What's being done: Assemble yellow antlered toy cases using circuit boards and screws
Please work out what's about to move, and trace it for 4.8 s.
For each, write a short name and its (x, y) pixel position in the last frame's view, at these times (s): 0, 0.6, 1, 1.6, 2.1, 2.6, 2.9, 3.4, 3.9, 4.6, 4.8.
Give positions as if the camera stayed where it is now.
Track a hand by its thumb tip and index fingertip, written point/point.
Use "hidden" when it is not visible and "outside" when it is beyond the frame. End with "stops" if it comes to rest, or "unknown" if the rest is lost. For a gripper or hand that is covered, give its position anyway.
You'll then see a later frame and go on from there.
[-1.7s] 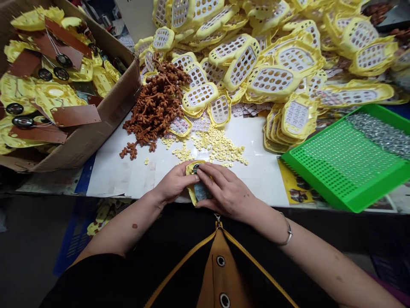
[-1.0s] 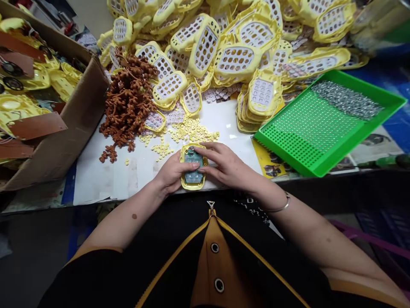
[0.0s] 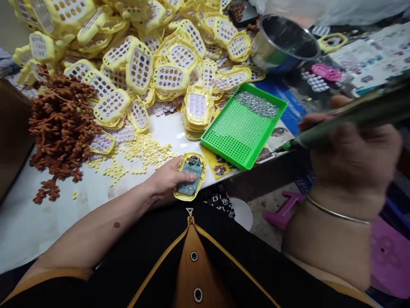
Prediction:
yellow toy back shell: (190, 177) (201, 169) stops
green circuit board: (190, 179) (201, 170) stops
electric screwdriver: hidden (336, 92) (324, 93) (307, 138) (297, 139) (295, 143) (293, 144) (292, 142) (308, 148) (315, 88) (315, 89)
left hand: (200, 180)/(196, 166) (212, 167)/(206, 157) (212, 166)/(207, 156) (211, 168)/(207, 156) (210, 168)/(206, 156) (211, 167)/(208, 156) (212, 167)/(209, 156) (208, 170)/(206, 157) (210, 168)/(207, 157) stops

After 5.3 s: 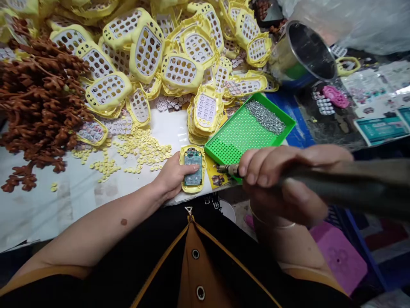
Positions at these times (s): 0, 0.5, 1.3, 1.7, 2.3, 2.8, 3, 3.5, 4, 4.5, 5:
yellow toy back shell: (192, 169) (192, 169) (192, 169) (193, 169) (193, 169) (192, 176) (167, 190) (102, 199) (100, 198) (88, 200) (72, 199)
green circuit board: (193, 170) (193, 170) (193, 170) (194, 170) (194, 170) (192, 178) (167, 192) (103, 201) (100, 200) (88, 202) (72, 202)
electric screwdriver: (336, 184) (327, 214) (328, 212) (323, 212) (320, 209) (325, 209) (290, 202) stops
brown plastic antler piece: hidden hidden hidden hidden hidden hidden hidden hidden hidden (86, 98) (92, 87)
left hand: (204, 168)/(197, 156) (203, 168)/(197, 156) (202, 168)/(198, 156) (203, 168)/(198, 156) (204, 169)/(199, 157) (202, 179)/(199, 164) (178, 193)/(176, 176) (107, 199)/(113, 181) (101, 200)/(114, 180) (86, 202)/(102, 181) (68, 197)/(83, 179)
right hand: (284, 179)/(300, 157) (241, 212)/(252, 195) (252, 212)/(264, 191) (236, 212)/(249, 195) (219, 206)/(224, 196) (280, 227)/(295, 199) unknown

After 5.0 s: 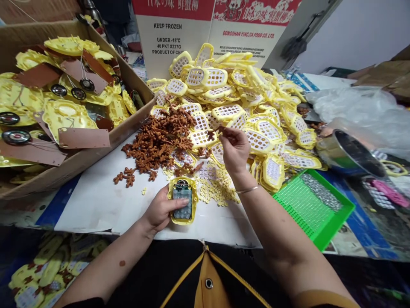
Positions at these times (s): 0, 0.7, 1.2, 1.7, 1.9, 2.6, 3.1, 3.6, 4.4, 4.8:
yellow toy back shell: (183, 201) (187, 200) (199, 217) (207, 242) (203, 222) (209, 224) (211, 225) (213, 229) (230, 208) (220, 216)
green circuit board: (183, 204) (185, 201) (196, 219) (203, 243) (202, 224) (208, 226) (210, 227) (213, 231) (229, 209) (218, 217)
brown plastic antler piece: (214, 133) (209, 189) (224, 200) (233, 231) (242, 189) (220, 200) (226, 201) (227, 206) (234, 180) (228, 185)
brown plastic antler piece: (197, 167) (210, 180) stops
yellow front shell with white keypad: (273, 170) (273, 170) (273, 170) (273, 170) (273, 170) (273, 170) (273, 170) (273, 170) (277, 169) (241, 204)
left hand: (190, 199)/(186, 188) (192, 198)/(194, 181) (205, 218)/(207, 192) (206, 238)/(219, 214) (211, 223)/(212, 209) (223, 226)/(215, 210) (225, 230)/(217, 215) (225, 236)/(219, 221) (243, 209)/(234, 201) (231, 218)/(228, 207)
right hand: (219, 137)/(221, 130) (221, 201)/(216, 178) (235, 206)/(228, 186) (241, 216)/(234, 215) (246, 198)/(242, 189) (229, 205)/(226, 201) (232, 204)/(222, 189) (224, 204)/(224, 203) (277, 195)/(269, 192) (265, 226)/(251, 203)

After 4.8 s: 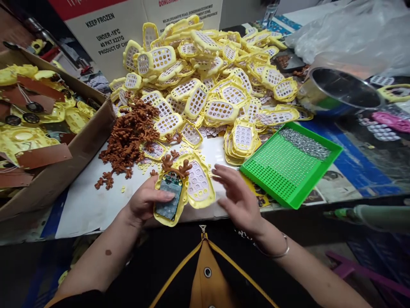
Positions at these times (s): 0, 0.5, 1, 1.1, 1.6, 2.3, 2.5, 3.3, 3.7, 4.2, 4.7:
yellow toy back shell: (170, 197) (171, 208) (170, 180) (168, 180) (176, 185) (183, 191) (184, 194) (188, 193) (195, 196) stops
green circuit board: (168, 198) (170, 209) (170, 178) (168, 178) (177, 184) hidden hidden hidden hidden hidden hidden
brown plastic antler piece: (176, 167) (187, 184) (164, 153) (166, 151) (178, 157) (186, 161) (173, 172) (195, 186) (211, 190) (217, 196) hidden
yellow front shell with white keypad: (198, 181) (197, 200) (195, 184) (194, 184) (185, 186) (191, 191) (183, 204) (190, 202) (194, 202) (197, 203) hidden
left hand: (176, 197)/(184, 187) (178, 211)/(189, 196) (162, 168)/(174, 163) (156, 160)/(176, 160) (175, 167)/(176, 154) (184, 175)/(184, 159) (184, 183)/(184, 176) (191, 198)/(191, 187) (195, 204)/(199, 193) (194, 204)/(200, 192) (190, 204)/(200, 190)
right hand: (218, 196)/(207, 178) (207, 199)/(187, 189) (199, 192)/(191, 172) (197, 190)/(189, 171) (182, 193)/(181, 173) (186, 201)/(179, 180) (184, 206)/(176, 195) (194, 194)/(194, 183) (204, 199)/(208, 181) (204, 198)/(205, 194) (195, 199)/(195, 190)

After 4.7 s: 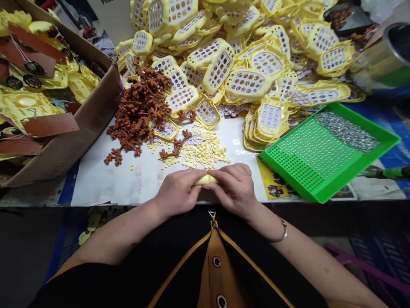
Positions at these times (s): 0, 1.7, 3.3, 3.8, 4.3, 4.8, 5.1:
yellow toy back shell: (206, 180) (247, 172) (254, 170) stops
electric screwdriver: (392, 174) (392, 174) outside outside outside hidden outside
left hand: (200, 186)/(212, 173) (262, 168)/(254, 163) (260, 158)/(259, 157) (266, 160)/(261, 157) (268, 161)/(262, 159) (263, 162)/(259, 157) (264, 161)/(259, 158)

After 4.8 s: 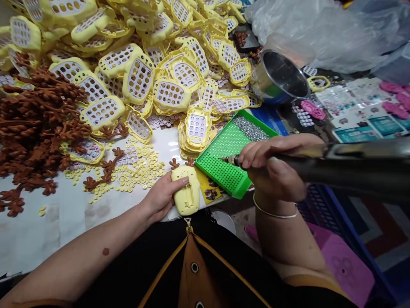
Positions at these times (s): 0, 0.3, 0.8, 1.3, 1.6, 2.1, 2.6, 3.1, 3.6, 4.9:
yellow toy back shell: (185, 190) (186, 190) (185, 190) (185, 190) (186, 196) (183, 199) stops
electric screwdriver: (336, 167) (330, 156) (327, 152) (328, 150) (310, 186) (273, 204) (261, 198) (261, 181) (263, 171) (272, 185)
brown plastic antler piece: (182, 163) (183, 163) (182, 163) (183, 163) (185, 169) (184, 170) (184, 170) (184, 170) (186, 174) (183, 171)
left hand: (192, 178)/(192, 171) (193, 178)/(192, 172) (192, 179)/(191, 174) (192, 185)/(191, 176) (194, 193)/(192, 181) (193, 197)/(192, 182) (193, 197)/(192, 183) (193, 198)/(192, 184) (194, 204)/(193, 187) (186, 187)/(192, 184)
right hand: (270, 164)/(278, 156) (258, 151)/(263, 144) (251, 149)/(257, 142) (249, 149)/(257, 141) (268, 183)/(275, 169) (202, 209)/(206, 194) (202, 207)/(203, 187) (208, 201)/(208, 182) (220, 192)/(218, 175) (214, 194)/(216, 177)

